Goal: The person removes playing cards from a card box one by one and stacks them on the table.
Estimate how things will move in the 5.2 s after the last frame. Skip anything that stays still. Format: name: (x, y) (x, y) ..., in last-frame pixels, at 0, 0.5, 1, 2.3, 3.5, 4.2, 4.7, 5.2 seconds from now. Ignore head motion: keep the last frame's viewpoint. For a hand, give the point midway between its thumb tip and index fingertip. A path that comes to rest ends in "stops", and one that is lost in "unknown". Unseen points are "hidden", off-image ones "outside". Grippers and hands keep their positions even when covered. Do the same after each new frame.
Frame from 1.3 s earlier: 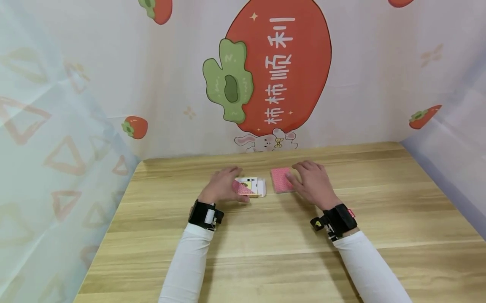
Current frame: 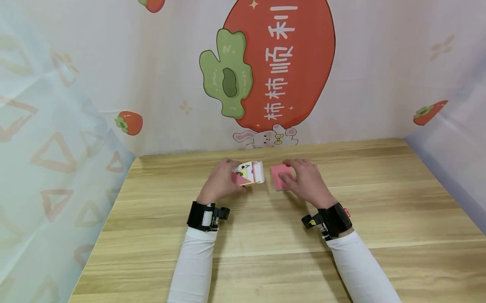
playing card box: (245, 173) (246, 169) (258, 180) (257, 158) (237, 167) (239, 168) (241, 168) (243, 169)
left hand: (240, 178) (244, 173) (255, 184) (236, 148) (219, 147) (225, 147) (230, 148) (232, 148)
right hand: (279, 170) (277, 168) (264, 176) (271, 160) (254, 179) stops

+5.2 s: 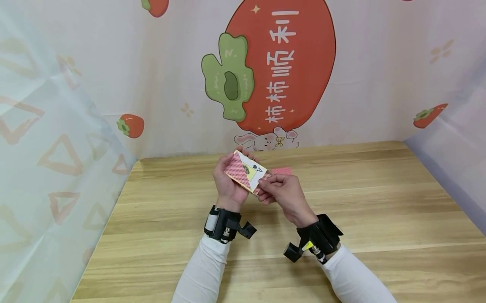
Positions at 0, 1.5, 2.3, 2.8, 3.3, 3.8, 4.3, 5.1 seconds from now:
playing card box: (245, 171) (247, 169) (242, 169) (239, 168) (235, 167) (227, 167) (220, 165) (219, 167)
red-backed playing card: (263, 184) (264, 179) (263, 175) (264, 177) (263, 178) (283, 157) (290, 154) (284, 169)
left hand: (234, 150) (243, 158) (236, 157) (231, 157) (227, 155) (217, 156) (209, 155) (208, 156)
right hand: (256, 184) (261, 179) (267, 177) (269, 174) (275, 174) (296, 162) (297, 167) (292, 179)

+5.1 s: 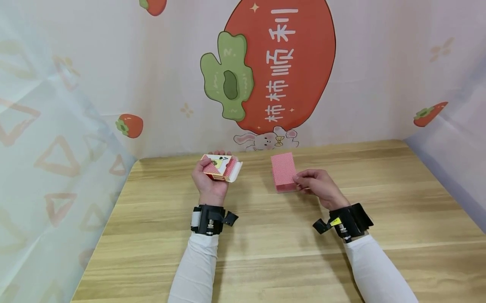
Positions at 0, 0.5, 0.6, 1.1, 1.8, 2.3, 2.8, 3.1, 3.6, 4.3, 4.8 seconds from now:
red-backed playing card: (284, 168) (286, 169) (285, 170) (284, 175) (280, 175) (281, 176) (281, 176) (281, 177) (281, 177) (279, 178) (279, 183)

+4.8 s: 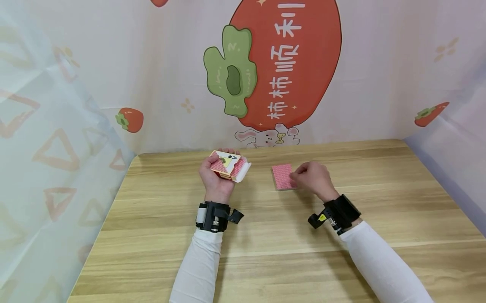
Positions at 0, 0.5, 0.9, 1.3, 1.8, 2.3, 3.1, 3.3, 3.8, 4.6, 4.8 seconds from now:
playing card box: (227, 164) (234, 166) (235, 165) (237, 165) (238, 165) (245, 160) (246, 162) (244, 162) (240, 161) stops
left hand: (216, 153) (225, 153) (227, 153) (229, 153) (229, 152) (238, 147) (238, 148) (235, 148) (231, 147) stops
right hand: (290, 178) (260, 166) (252, 171) (253, 172) (255, 170) (260, 164) (261, 167) (262, 168) (266, 169) stops

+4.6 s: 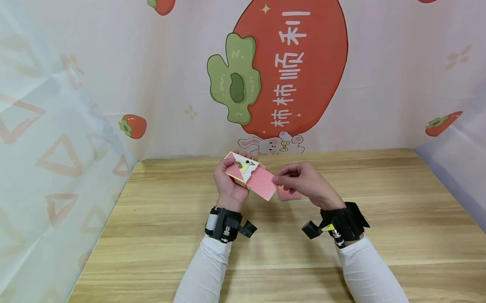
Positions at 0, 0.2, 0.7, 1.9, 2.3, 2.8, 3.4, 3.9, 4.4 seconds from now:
red-backed playing card: (261, 183) (262, 183) (262, 184) (266, 184) (276, 185) (284, 174) (288, 168) stops
right hand: (271, 180) (271, 180) (271, 181) (276, 180) (284, 179) (295, 171) (298, 175) (298, 176) (296, 180)

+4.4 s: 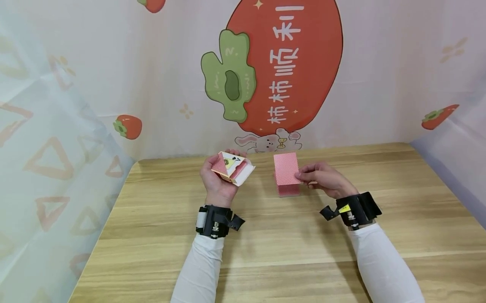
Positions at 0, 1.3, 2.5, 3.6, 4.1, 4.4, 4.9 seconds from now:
red-backed playing card: (287, 168) (287, 179) (286, 181) stops
right hand: (294, 177) (294, 185) stops

